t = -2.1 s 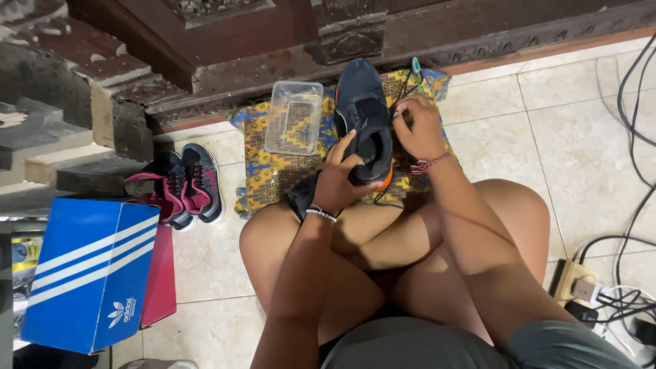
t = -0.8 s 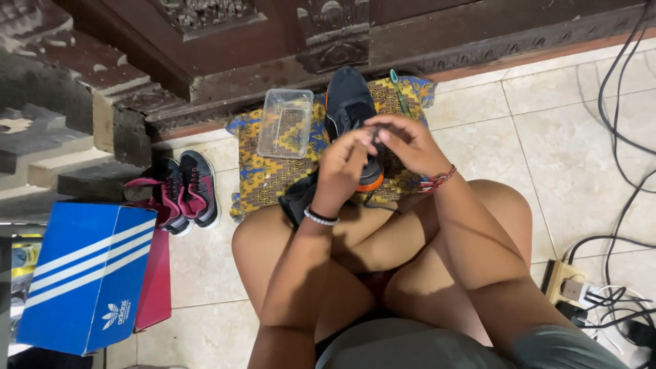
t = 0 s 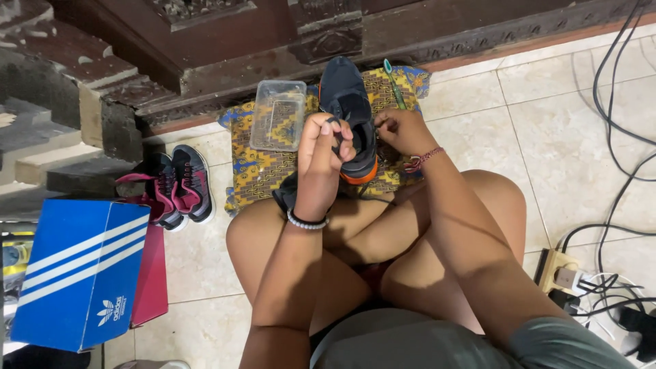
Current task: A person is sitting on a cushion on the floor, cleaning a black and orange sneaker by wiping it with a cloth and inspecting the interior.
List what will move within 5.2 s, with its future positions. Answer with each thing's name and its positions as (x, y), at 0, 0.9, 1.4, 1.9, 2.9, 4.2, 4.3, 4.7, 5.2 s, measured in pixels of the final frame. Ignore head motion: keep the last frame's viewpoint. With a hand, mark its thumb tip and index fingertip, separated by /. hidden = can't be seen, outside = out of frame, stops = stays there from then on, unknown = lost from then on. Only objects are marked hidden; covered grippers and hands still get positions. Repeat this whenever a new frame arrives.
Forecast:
black and orange sneaker: (347, 113) (347, 113) (347, 113) (347, 113) (353, 103) (343, 107) (342, 106) (331, 82) (345, 80)
black shoelace: (343, 129) (373, 121) (310, 114) (385, 109) (391, 107) (369, 122) (369, 132) (366, 144) (388, 110)
left hand: (327, 125)/(337, 130) (359, 134)/(369, 114) (301, 101)/(325, 90) (347, 136)/(341, 154) (366, 114)/(362, 112) (350, 127)/(352, 121) (336, 118)/(342, 110) (352, 116)/(342, 97) (361, 130)/(353, 114)
right hand: (380, 131)/(375, 123) (384, 120)/(377, 102) (370, 126)/(359, 124) (407, 90)/(397, 86) (397, 105)/(387, 105) (364, 120)/(359, 116) (365, 126)/(360, 119) (357, 158)/(358, 134) (386, 114)/(389, 105)

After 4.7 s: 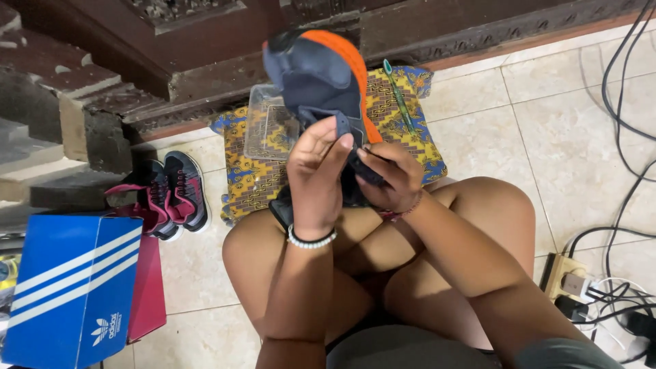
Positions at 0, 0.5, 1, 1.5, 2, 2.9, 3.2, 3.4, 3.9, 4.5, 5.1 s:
black and orange sneaker: (328, 108) (344, 107) (344, 110) (343, 112) (350, 113) (349, 125) (339, 126) (337, 123) (337, 133) (340, 141) (348, 149)
black shoelace: (367, 164) (391, 131) (391, 130) (389, 133) (376, 123) (370, 129) (341, 133) (334, 139) (320, 151) (305, 163) (308, 161)
left hand: (352, 136)/(341, 114) (361, 151)/(352, 133) (369, 145)/(358, 129) (366, 144)/(357, 129) (354, 138)/(350, 124) (355, 147)/(353, 132) (338, 132)/(348, 124) (337, 135)/(348, 133) (345, 149)/(351, 145) (351, 139)/(344, 129) (350, 131)/(352, 139)
right hand: (357, 179)/(358, 153) (388, 135)/(392, 126) (388, 127)/(385, 124) (379, 125)/(379, 125) (360, 124)/(359, 121) (360, 128)/(357, 126) (345, 179)/(339, 115) (345, 173)/(340, 120) (360, 140)/(352, 124) (374, 139)/(363, 121) (375, 144)/(364, 128)

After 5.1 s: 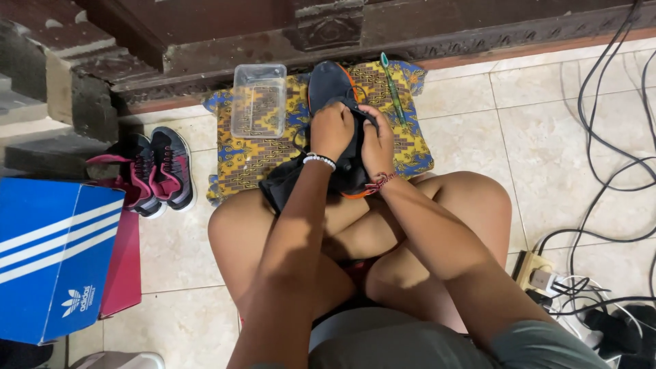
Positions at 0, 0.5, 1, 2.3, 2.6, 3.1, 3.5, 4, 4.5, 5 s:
black and orange sneaker: (343, 123) (348, 127) (343, 103) (336, 103) (358, 105) (353, 121) (351, 133) (349, 132) (345, 133) (339, 120)
black shoelace: (301, 137) (303, 136) (371, 102) (362, 117) (389, 137) (344, 116) (327, 101) (376, 128) (376, 117) (348, 113)
left hand: (345, 111)/(347, 120) (356, 113)/(358, 122) (375, 114)/(379, 128) (367, 120)/(366, 124) (389, 158)/(387, 163) (358, 119)/(357, 111) (346, 89)/(335, 102) (342, 134)/(329, 105) (313, 139)/(313, 123) (305, 136)/(304, 120)
right hand: (369, 123)/(359, 107) (375, 108)/(370, 94) (373, 110)/(373, 91) (378, 114)/(371, 97) (390, 109)/(388, 92) (381, 114)/(373, 97) (369, 113)/(360, 98) (374, 122)/(368, 108) (381, 108)/(372, 113) (356, 133)/(343, 99)

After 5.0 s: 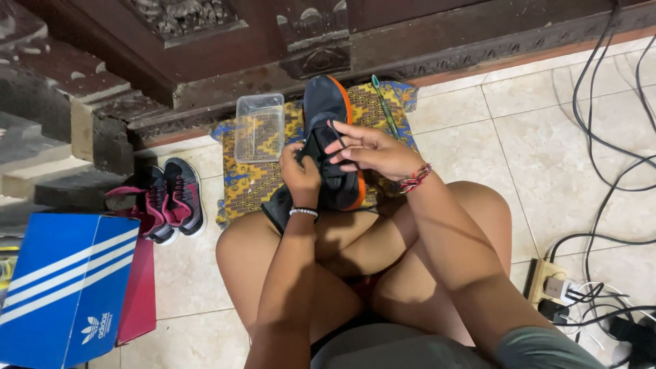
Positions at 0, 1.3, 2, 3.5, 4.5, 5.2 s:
black and orange sneaker: (333, 141) (344, 141) (343, 148) (343, 148) (339, 166) (327, 168)
black shoelace: (337, 135) (341, 142) (331, 126) (308, 139) (321, 158) (286, 148)
left hand: (302, 159)/(300, 144) (328, 120)/(346, 128) (317, 124)/(316, 104) (287, 126)/(303, 134) (299, 137)/(318, 155) (295, 137)/(299, 159)
right hand: (345, 153)/(332, 123) (344, 153)/(350, 129) (375, 122)/(355, 130) (357, 132)/(351, 127) (337, 149)/(337, 131) (361, 138)/(375, 140)

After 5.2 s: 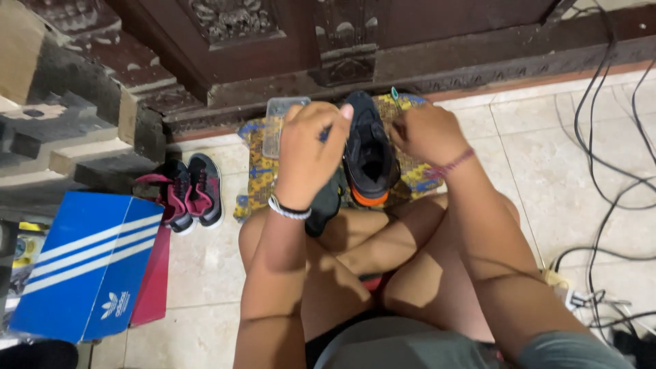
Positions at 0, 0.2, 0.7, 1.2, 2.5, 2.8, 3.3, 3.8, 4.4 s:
black and orange sneaker: (367, 148) (367, 148) (367, 148) (367, 148) (373, 133) (378, 128) (405, 27) (401, 14) (393, 36)
black shoelace: (328, 131) (384, 131) (390, 144) (386, 126) (369, 118) (372, 117) (386, 108) (415, 94) (415, 109)
left hand: (349, 111)/(347, 133) (390, 137)/(373, 150) (402, 152)/(389, 157) (382, 153)/(374, 133) (357, 142)/(351, 136) (357, 128)/(352, 130) (366, 116)/(365, 113) (374, 118)/(369, 117) (381, 123)/(380, 119)
right hand: (390, 131)/(401, 136) (389, 122)/(382, 129) (368, 123)/(362, 130) (387, 120)/(377, 112) (373, 117)/(368, 109) (378, 113)/(377, 108) (382, 108)/(386, 103) (383, 112)/(382, 112) (389, 121)/(391, 121)

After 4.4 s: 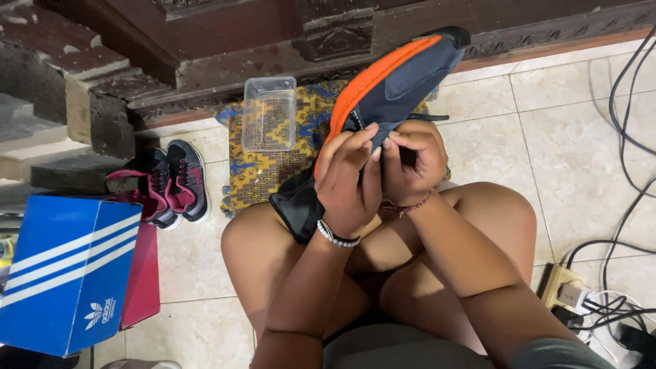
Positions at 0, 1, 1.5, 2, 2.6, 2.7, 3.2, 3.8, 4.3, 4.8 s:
black and orange sneaker: (381, 111) (391, 110) (396, 104) (371, 127) (355, 143) (354, 142) (357, 144) (359, 148) (364, 156) (366, 146)
black shoelace: (422, 118) (420, 119) (420, 108) (365, 120) (360, 124) (360, 123) (349, 116) (329, 109) (343, 132) (338, 114)
left hand: (376, 146)/(375, 140) (360, 141)/(358, 142) (353, 139)/(353, 142) (349, 125)/(345, 132) (338, 112)/(331, 105) (339, 111)/(336, 105) (337, 111)/(342, 110) (330, 98)/(336, 100) (350, 128)/(333, 140) (335, 92)/(340, 105)
right hand: (388, 133)/(390, 133) (379, 132)/(379, 134) (377, 129)/(374, 127) (361, 118)/(371, 123) (356, 125)/(355, 118) (358, 127)/(355, 117) (365, 129)/(352, 106) (373, 149)/(376, 123) (395, 130)/(386, 123) (395, 130)/(389, 123)

